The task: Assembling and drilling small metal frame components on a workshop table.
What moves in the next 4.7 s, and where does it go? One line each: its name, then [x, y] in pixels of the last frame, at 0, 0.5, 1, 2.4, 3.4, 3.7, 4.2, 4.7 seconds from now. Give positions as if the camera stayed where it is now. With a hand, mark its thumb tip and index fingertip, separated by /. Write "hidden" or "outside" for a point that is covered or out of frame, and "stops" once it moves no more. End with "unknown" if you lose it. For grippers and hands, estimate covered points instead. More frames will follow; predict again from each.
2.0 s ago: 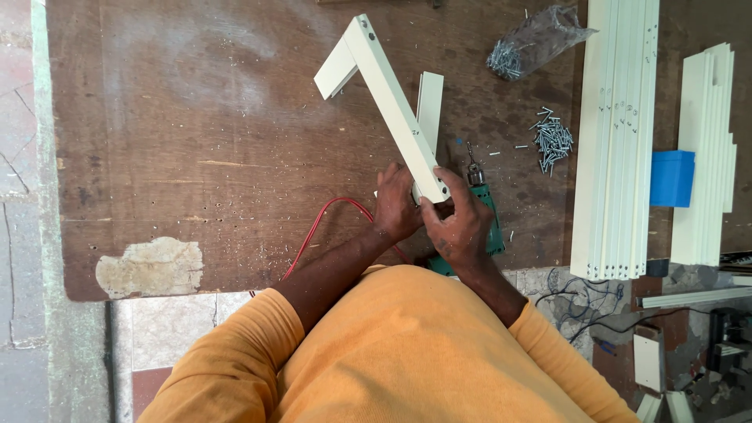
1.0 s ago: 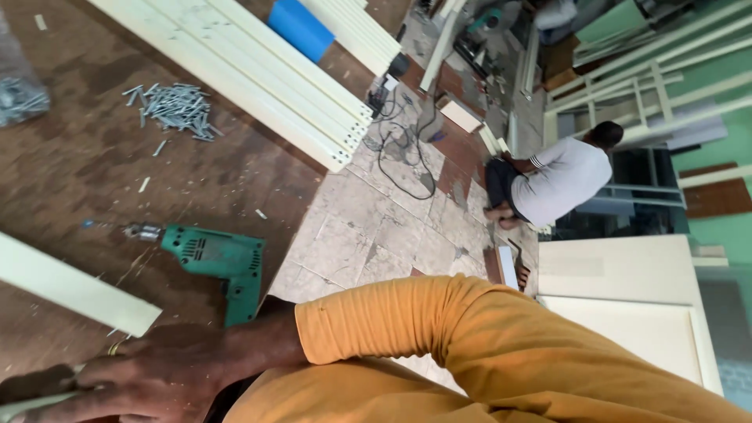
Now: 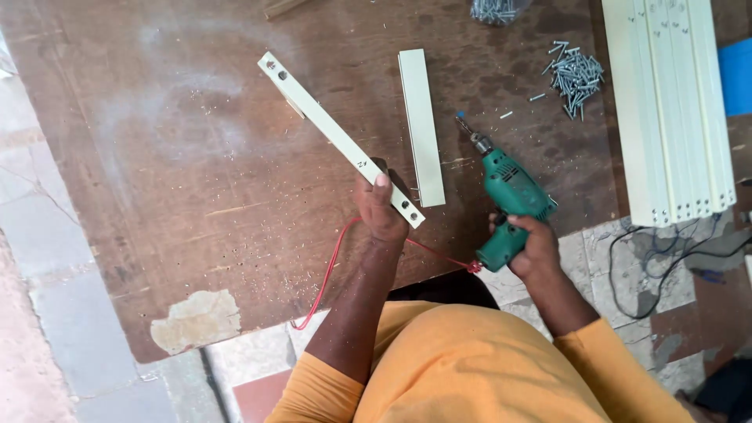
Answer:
cream U-shaped metal frame: [341, 139] [352, 144] [360, 143] [371, 135] [373, 144] [372, 149] [371, 154] [377, 153]
green electric drill with red cord: [515, 192] [645, 272] [567, 290] [516, 252] [494, 251] [563, 245] [559, 328] [524, 359]
left hand: [381, 178]/[385, 171] [397, 186]/[399, 180] [402, 189]/[408, 174] [418, 189]/[418, 173] [419, 193]/[416, 177] stops
right hand: [511, 220]/[504, 205] [687, 332]/[647, 236] [598, 348]/[599, 251] [565, 296]/[526, 205] [546, 286]/[486, 215] [591, 294]/[533, 211] [597, 379]/[568, 288] [548, 421]/[523, 362]

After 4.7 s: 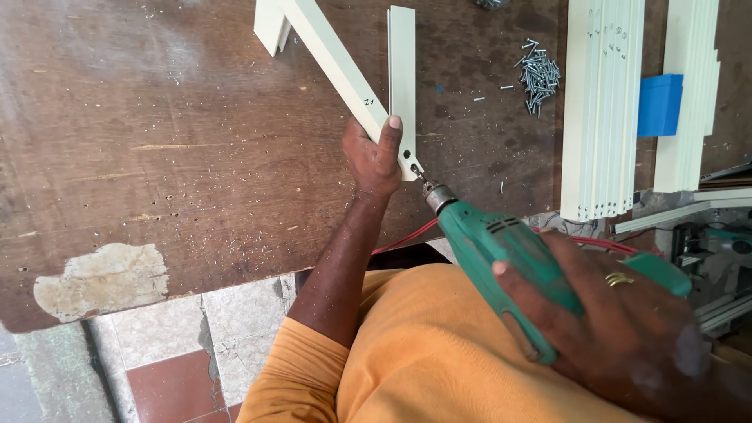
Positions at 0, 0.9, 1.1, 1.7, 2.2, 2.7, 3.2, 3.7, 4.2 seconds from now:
cream U-shaped metal frame: [348, 78] [346, 78] [343, 79] [342, 76] [338, 73] [285, 104] outside outside [587, 15]
green electric drill with red cord: [503, 264] [531, 170] [529, 121] [503, 162] [486, 165] [565, 147] [625, 154] stops
left hand: [394, 119]/[386, 118] [391, 120]/[387, 122] [389, 120]/[385, 122] [389, 117]/[385, 118] [390, 123]/[381, 121] [338, 152]/[318, 130] [482, 58]/[487, 34] [626, 68]/[612, 87] [481, 113]/[506, 115]
right hand: [517, 326]/[503, 266] [570, 228]/[525, 131] [559, 174]/[497, 93] [542, 208]/[474, 134] [567, 197]/[487, 131] [572, 158]/[554, 136] [616, 137]/[606, 81] outside [627, 240]/[655, 206]

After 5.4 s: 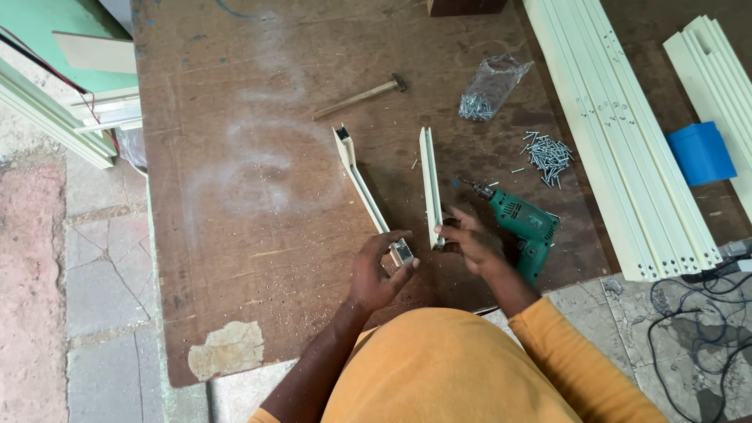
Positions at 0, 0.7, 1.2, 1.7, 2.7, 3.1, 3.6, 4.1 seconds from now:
straight cream metal bar: [431, 188] [433, 172] [451, 169] [447, 164] [417, 166] [427, 165] [398, 180] [451, 147]
left hand: [417, 261]/[409, 233] [419, 263]/[412, 238] [422, 261]/[413, 239] [421, 257]/[416, 232] [425, 248]/[420, 245] [426, 250]/[421, 237] [430, 246]/[428, 242] [429, 245]/[428, 241]
right hand: [434, 232]/[440, 207] [445, 221]/[455, 200] [467, 219]/[474, 197] [466, 212]/[465, 198] [424, 220]/[433, 205] [452, 214]/[458, 195] [422, 229]/[428, 213] [467, 214]/[474, 193]

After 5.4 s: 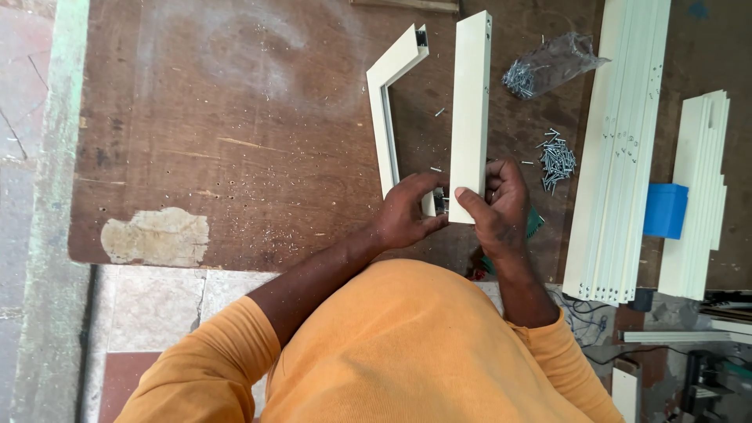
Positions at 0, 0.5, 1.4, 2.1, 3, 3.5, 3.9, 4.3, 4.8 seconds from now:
cream U-shaped metal frame: [384, 139] [382, 135] [379, 137] [378, 137] [377, 137] [376, 137] [380, 127] [384, 125] [385, 104]
straight cream metal bar: [470, 118] [465, 114] [459, 110] [434, 107] [431, 109] [431, 111] [429, 110] [418, 110] [415, 100]
left hand: [447, 220]/[449, 181] [448, 221]/[448, 180] [449, 220]/[449, 181] [447, 220]/[446, 184] [436, 198]/[444, 193] [435, 200]/[444, 194] [430, 197]/[442, 190] [419, 201]/[430, 198] [429, 161]/[422, 155]
right hand: [461, 188]/[478, 175] [457, 185]/[474, 172] [451, 184]/[469, 172] [436, 181]/[456, 166] [432, 186]/[452, 178] [430, 186]/[445, 180] [437, 212]/[459, 185] [429, 213]/[448, 196] [428, 213]/[439, 191]

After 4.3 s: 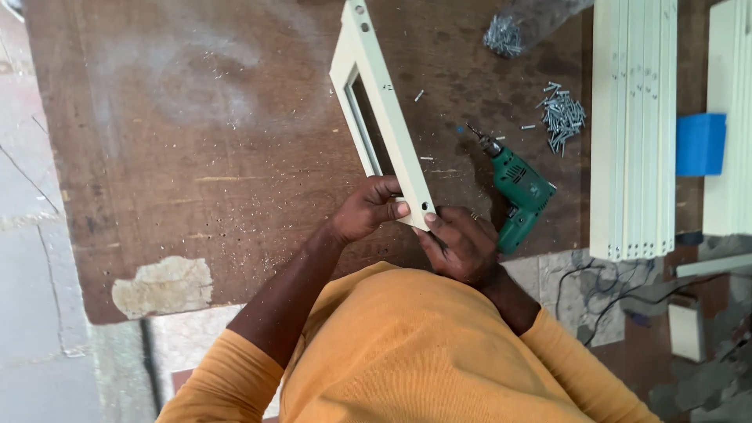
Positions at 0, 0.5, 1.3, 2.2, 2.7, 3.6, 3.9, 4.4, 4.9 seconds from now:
cream U-shaped metal frame: [358, 132] [352, 112] [354, 115] [353, 131] [352, 132] [350, 139] [348, 138] [346, 138] [346, 147]
straight cream metal bar: [389, 113] [382, 104] [373, 106] [384, 120] [382, 119] [390, 124] [387, 124] stops
green electric drill with red cord: [521, 184] [521, 184] [521, 175] [554, 231] [592, 295] [540, 298] [539, 294] [533, 285] [513, 264]
left hand: [409, 207]/[421, 200] [409, 168]/[404, 157] [405, 173]/[402, 169] [416, 179]/[412, 174] [417, 180]/[412, 178] [421, 187]/[417, 180] [417, 185]/[417, 180] [416, 185]/[419, 180] [417, 181]/[415, 174]
right hand: [418, 226]/[430, 213] [416, 227]/[420, 209] [501, 212]/[559, 183] unknown

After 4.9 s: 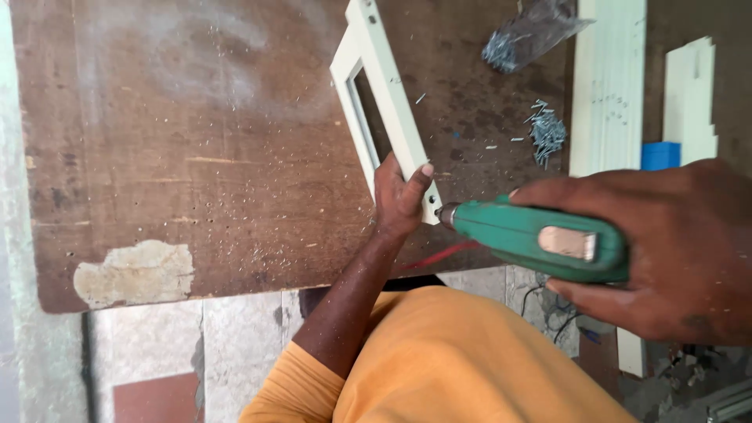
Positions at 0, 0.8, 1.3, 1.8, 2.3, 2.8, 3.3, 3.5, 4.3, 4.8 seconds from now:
cream U-shaped metal frame: [357, 132] [346, 138] [342, 141] [346, 137] [349, 138] [351, 139] [349, 130] [349, 124] [353, 111] [372, 76]
straight cream metal bar: [395, 108] [391, 105] [394, 100] [387, 110] [389, 109] [388, 110] [381, 117] [382, 118] [388, 102] [382, 112]
green electric drill with red cord: [535, 239] [563, 233] [460, 253] [591, 222] [565, 241] [550, 202] [567, 226] [564, 228] [531, 211] [637, 153]
left hand: [430, 166]/[422, 162] [432, 161]/[421, 155] [441, 161]/[424, 158] [433, 169]/[420, 164] [435, 165]/[423, 161] [438, 169]/[423, 164] [429, 175]/[418, 171] [431, 174]/[420, 172] [431, 154]/[421, 152] [391, 103]/[378, 72]
right hand: [555, 286]/[520, 192] [586, 282]/[556, 192] [482, 319]/[448, 251] [601, 276]/[581, 185] [580, 296]/[557, 206] [554, 271]/[532, 174] [591, 258]/[546, 180] [584, 266]/[535, 187] [566, 254]/[526, 156] [651, 187]/[644, 125]

